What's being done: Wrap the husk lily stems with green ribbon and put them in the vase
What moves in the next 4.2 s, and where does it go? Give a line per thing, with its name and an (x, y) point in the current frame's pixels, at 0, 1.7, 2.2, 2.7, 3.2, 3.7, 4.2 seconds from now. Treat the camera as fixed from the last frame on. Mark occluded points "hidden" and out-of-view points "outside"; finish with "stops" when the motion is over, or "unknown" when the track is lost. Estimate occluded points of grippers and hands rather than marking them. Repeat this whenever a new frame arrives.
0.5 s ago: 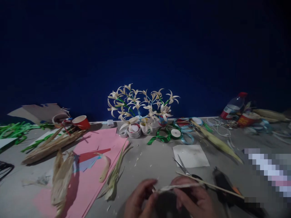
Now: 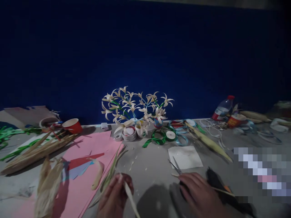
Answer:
pale corn husk strip: hidden (133, 173) (148, 186) (158, 191) (153, 199) (152, 194) (151, 189)
black-handled scissors: (178, 170) hidden hidden hidden (187, 185) hidden hidden
thin wooden stick: (211, 188) (218, 163) stops

